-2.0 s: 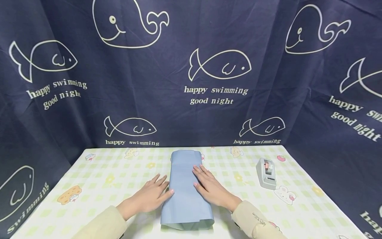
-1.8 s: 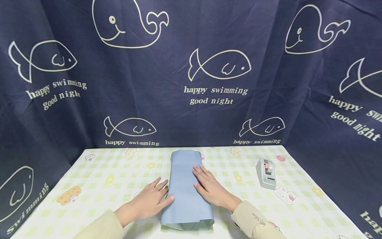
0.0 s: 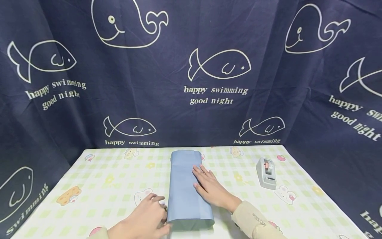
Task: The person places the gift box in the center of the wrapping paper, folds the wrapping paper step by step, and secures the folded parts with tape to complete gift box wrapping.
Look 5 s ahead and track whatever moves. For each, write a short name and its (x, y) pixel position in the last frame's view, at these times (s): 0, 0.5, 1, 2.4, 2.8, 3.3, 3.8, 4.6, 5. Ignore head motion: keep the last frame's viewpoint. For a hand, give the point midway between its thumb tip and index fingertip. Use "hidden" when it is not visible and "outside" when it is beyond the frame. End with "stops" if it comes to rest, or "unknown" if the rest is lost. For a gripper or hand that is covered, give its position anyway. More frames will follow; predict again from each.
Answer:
left hand: (169, 227) (173, 189) (179, 178) (182, 171) (183, 177) (184, 177) unknown

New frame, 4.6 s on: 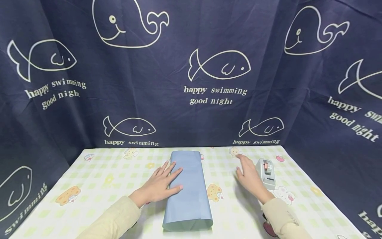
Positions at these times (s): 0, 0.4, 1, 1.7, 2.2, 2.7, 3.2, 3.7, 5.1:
right hand: (240, 162) (269, 169) (276, 175) (277, 175) (277, 177) (276, 175) (282, 173) (281, 175) (278, 181)

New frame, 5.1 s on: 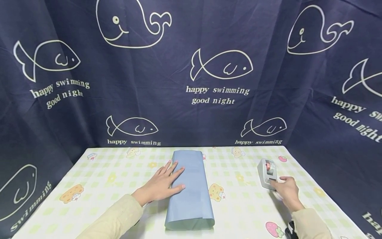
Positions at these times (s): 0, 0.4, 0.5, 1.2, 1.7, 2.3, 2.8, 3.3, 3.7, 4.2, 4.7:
piece of clear tape: (271, 179) (271, 178) (271, 178) (270, 179) (270, 179) (240, 168) (209, 173) (200, 175) stops
right hand: (280, 181) (280, 182) (280, 182) (280, 181) (282, 180) (251, 163) (219, 168) (210, 169) (210, 169) (209, 169) (205, 169)

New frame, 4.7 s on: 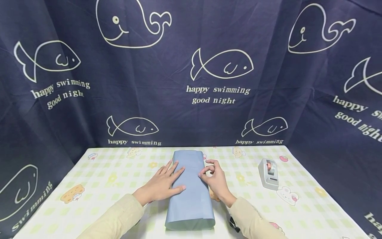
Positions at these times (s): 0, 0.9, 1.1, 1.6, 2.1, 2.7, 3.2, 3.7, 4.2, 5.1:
blue and mint wrapping paper: (190, 189) hidden hidden (189, 189) (190, 190) (190, 190) (189, 190) (190, 184) stops
right hand: (206, 169) (209, 165) (210, 165) (204, 172) (203, 181) (203, 187) (202, 187) (203, 182) stops

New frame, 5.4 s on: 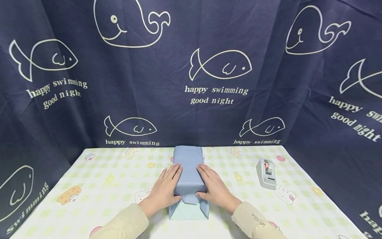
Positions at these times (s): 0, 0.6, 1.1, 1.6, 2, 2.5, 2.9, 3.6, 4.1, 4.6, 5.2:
right hand: (200, 181) (200, 181) (208, 187) (210, 200) (210, 201) (209, 199) (210, 202) (211, 200) (212, 209) (214, 182) (207, 182)

